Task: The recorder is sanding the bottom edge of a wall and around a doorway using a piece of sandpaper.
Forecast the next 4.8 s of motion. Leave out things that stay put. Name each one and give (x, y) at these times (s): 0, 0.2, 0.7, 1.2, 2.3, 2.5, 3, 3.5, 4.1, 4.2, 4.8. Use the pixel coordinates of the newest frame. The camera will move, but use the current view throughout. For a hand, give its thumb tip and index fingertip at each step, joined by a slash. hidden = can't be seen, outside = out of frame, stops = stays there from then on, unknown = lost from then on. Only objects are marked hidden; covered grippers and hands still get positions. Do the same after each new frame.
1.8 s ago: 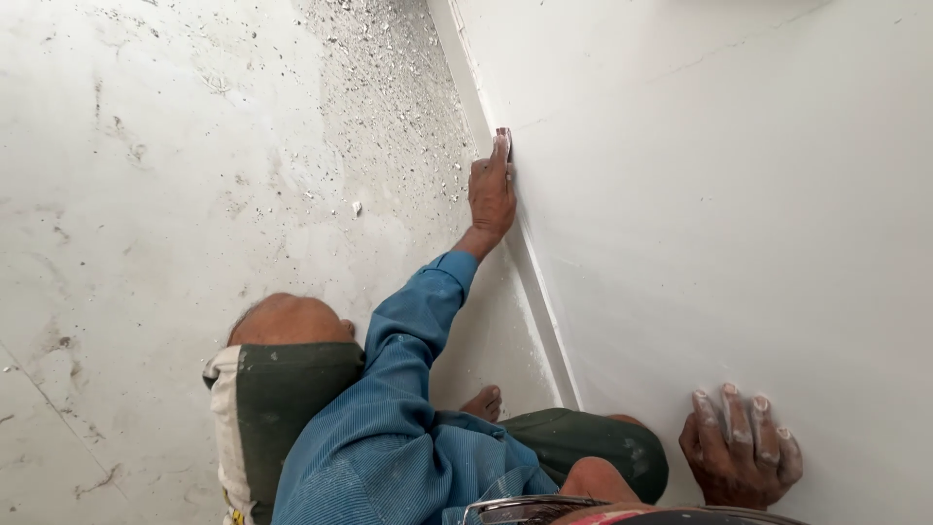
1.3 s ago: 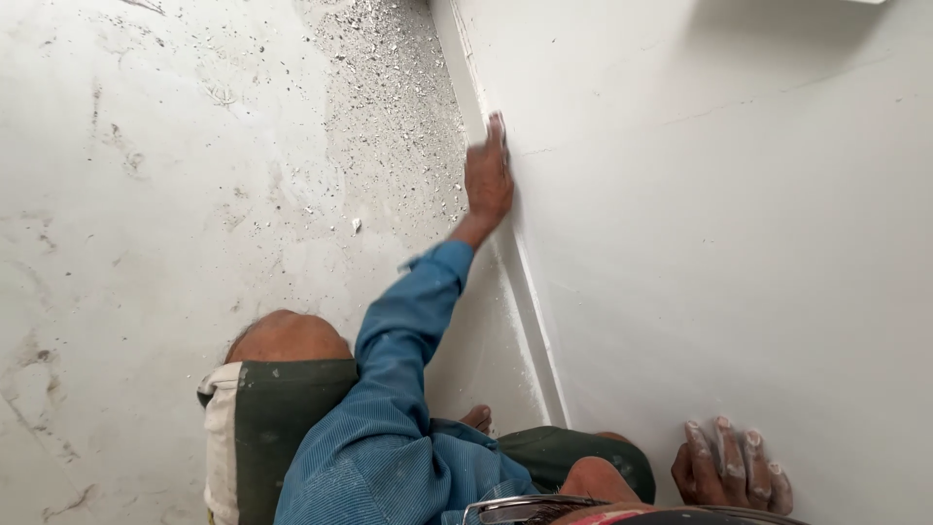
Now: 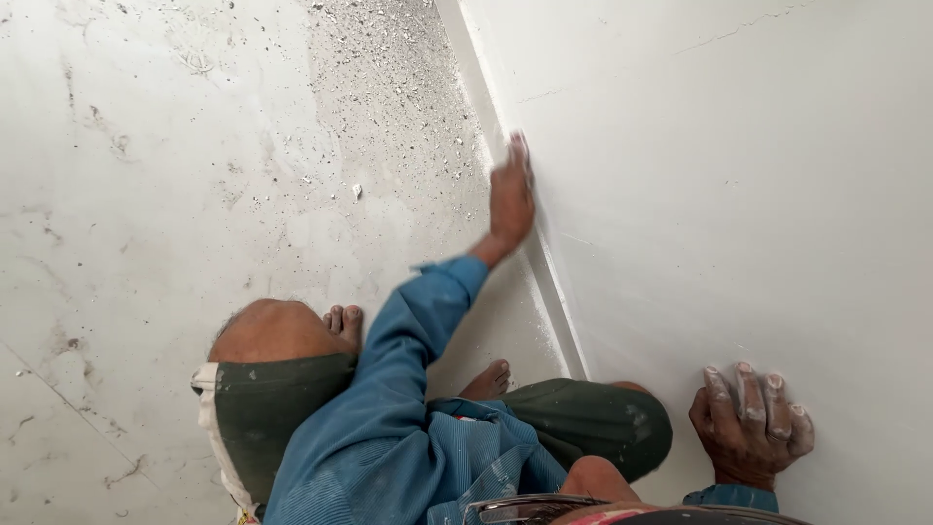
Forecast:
folded reddish sandpaper: (520, 147) (504, 106) (492, 112) (457, 138) (461, 192) (492, 254) (489, 253) (550, 235) (556, 237) (548, 223) (548, 219)
left hand: (520, 159)/(509, 126) (511, 132)/(499, 97) (492, 132)/(488, 102) (455, 140)/(455, 134) (454, 197)/(467, 187) (475, 256)/(489, 247) (479, 243)/(472, 214) (461, 195)/(453, 184) (446, 185)/(440, 176) stops
right hand: (707, 390)/(711, 381) (707, 388)/(709, 380) (710, 388)/(718, 384) (696, 375)/(688, 365) (512, 301)/(529, 266) (496, 267)/(510, 234) (497, 252)/(492, 233) (548, 257)/(539, 227) (540, 274)/(549, 235) (528, 259)/(540, 217) (535, 245)/(540, 208)

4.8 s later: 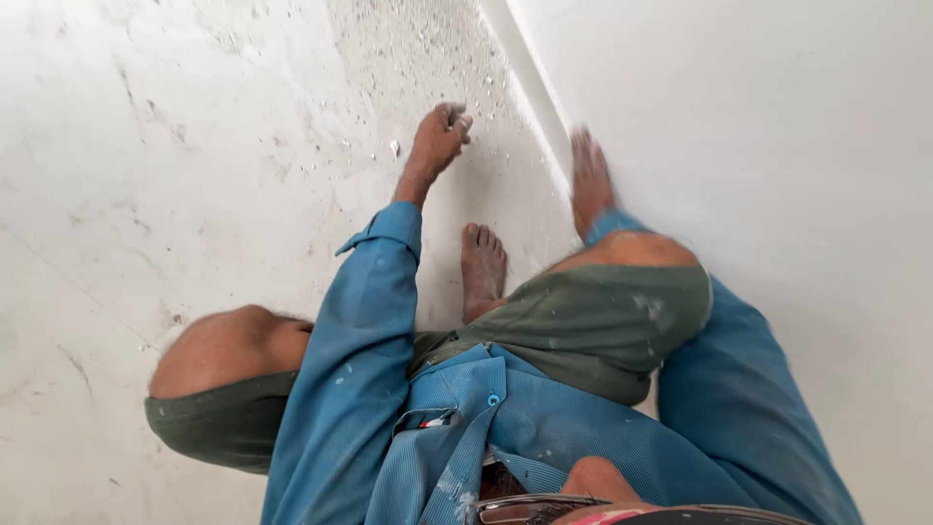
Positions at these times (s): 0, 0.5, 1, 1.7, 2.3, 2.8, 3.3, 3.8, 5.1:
folded reddish sandpaper: (582, 143) (588, 161) (559, 116) (569, 147) (563, 137) (565, 133) (548, 163) (547, 155) (602, 168)
left hand: (468, 117)/(463, 109) (469, 112)/(462, 102) (468, 118)/(460, 109) (484, 118)/(477, 110) (501, 145)/(492, 133) (541, 169)/(536, 152) (539, 176)/(536, 162) (536, 168)/(535, 151) (333, 72)/(321, 50)
right hand: (571, 173)/(573, 132) (564, 181)/(568, 139) (559, 163)/(558, 123) (550, 178)/(560, 144) (549, 170)/(560, 136) (561, 161)/(564, 130) (555, 172)/(553, 159) (554, 163)/(551, 132) (598, 167)/(600, 183)

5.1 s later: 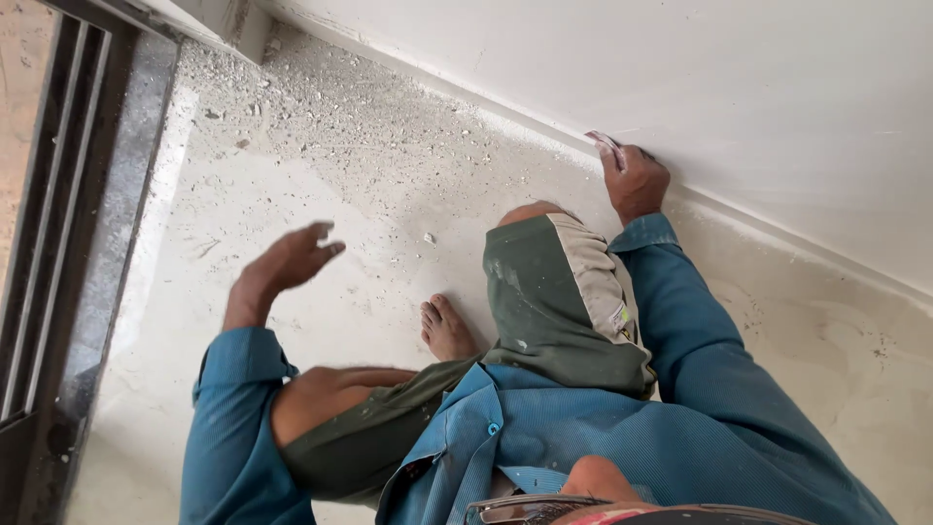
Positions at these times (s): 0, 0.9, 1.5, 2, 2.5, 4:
folded reddish sandpaper: (605, 143) (584, 138) (559, 132) (568, 137) (532, 116) (421, 121)
left hand: (342, 240)/(329, 223) (335, 237)/(322, 214) (347, 238)/(334, 215) (347, 234)/(335, 212) (353, 232)/(340, 212) (430, 124)/(406, 114)
right hand: (600, 146)/(613, 157) (571, 140)/(585, 152) (556, 136)/(571, 149) (560, 136)/(573, 149) (536, 126)/(549, 134) (552, 191)/(527, 139)

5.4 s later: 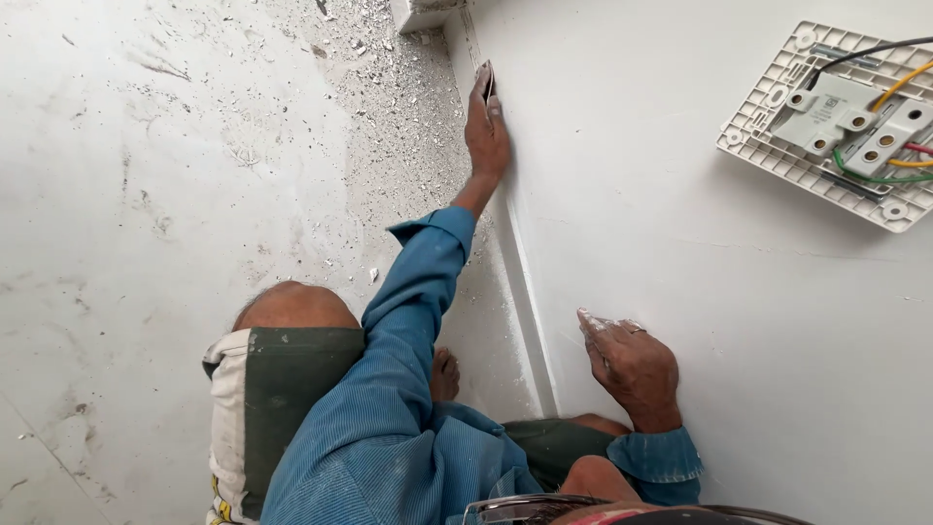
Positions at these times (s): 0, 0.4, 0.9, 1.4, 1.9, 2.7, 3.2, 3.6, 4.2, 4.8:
folded reddish sandpaper: (487, 82) (486, 70) (476, 35) (488, 54) (514, 141) (480, 40) (485, 48) (490, 73) (501, 116) (491, 66)
left hand: (498, 111)/(488, 80) (495, 95)/(485, 66) (483, 57)/(476, 24) (491, 72)/(485, 38) (514, 154)/(508, 121) (492, 68)/(480, 35) (494, 72)/(483, 38) (498, 93)/(488, 59) (505, 131)/(497, 96) (492, 83)/(483, 44)
right hand: (590, 336)/(584, 314) (587, 332)/(582, 310) (588, 331)/(582, 308) (587, 325)/(583, 303) (586, 315)/(583, 297) (580, 311)/(576, 294) (581, 311)/(576, 291) (577, 303)/(573, 287) (575, 300)/(571, 282) (571, 299)/(567, 281)

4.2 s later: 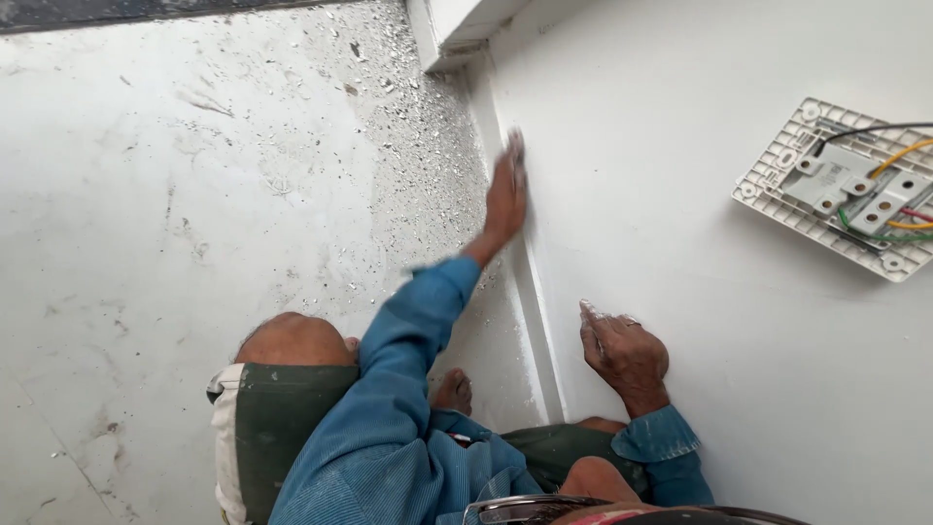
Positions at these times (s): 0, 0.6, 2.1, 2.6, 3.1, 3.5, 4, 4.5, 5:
folded reddish sandpaper: (518, 149) (510, 103) (307, 167) (450, 104) (430, 64) (445, 64) (459, 47) (438, 47) (430, 35)
left hand: (521, 163)/(514, 131) (509, 118)/(503, 82) (311, 150)/(300, 149) (252, 128)/(223, 101) (394, 58)/(353, 31) (376, 13)/outside outside outside outside
right hand: (586, 324)/(583, 307) (583, 323)/(579, 305) (317, 170)/(320, 167) (473, 102)/(443, 98) (454, 73)/(430, 78) (461, 63)/(435, 77) (471, 38)/(445, 55) (448, 43)/(418, 57) (445, 26)/(412, 31)

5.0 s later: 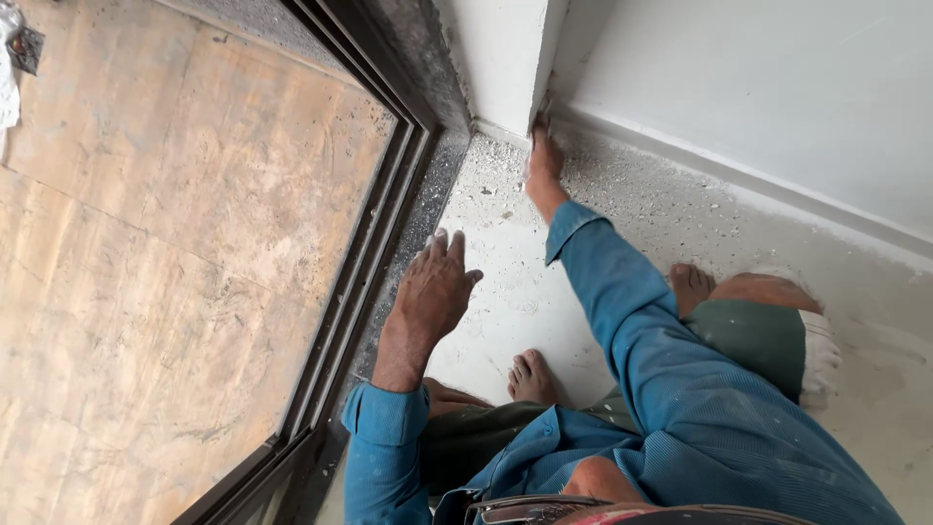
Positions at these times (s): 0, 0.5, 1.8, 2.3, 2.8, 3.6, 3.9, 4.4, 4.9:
folded reddish sandpaper: (539, 127) (544, 117) (546, 115) (533, 136) (542, 122) (532, 145) (533, 145) (546, 120) (549, 138)
right hand: (545, 113)/(526, 136) (547, 114)/(534, 127) (546, 112)/(532, 133) (539, 121)/(526, 144) (542, 119)/(530, 138) (540, 128)/(528, 146) (539, 129)/(527, 142) (549, 116)/(536, 138) (547, 124)/(542, 153)

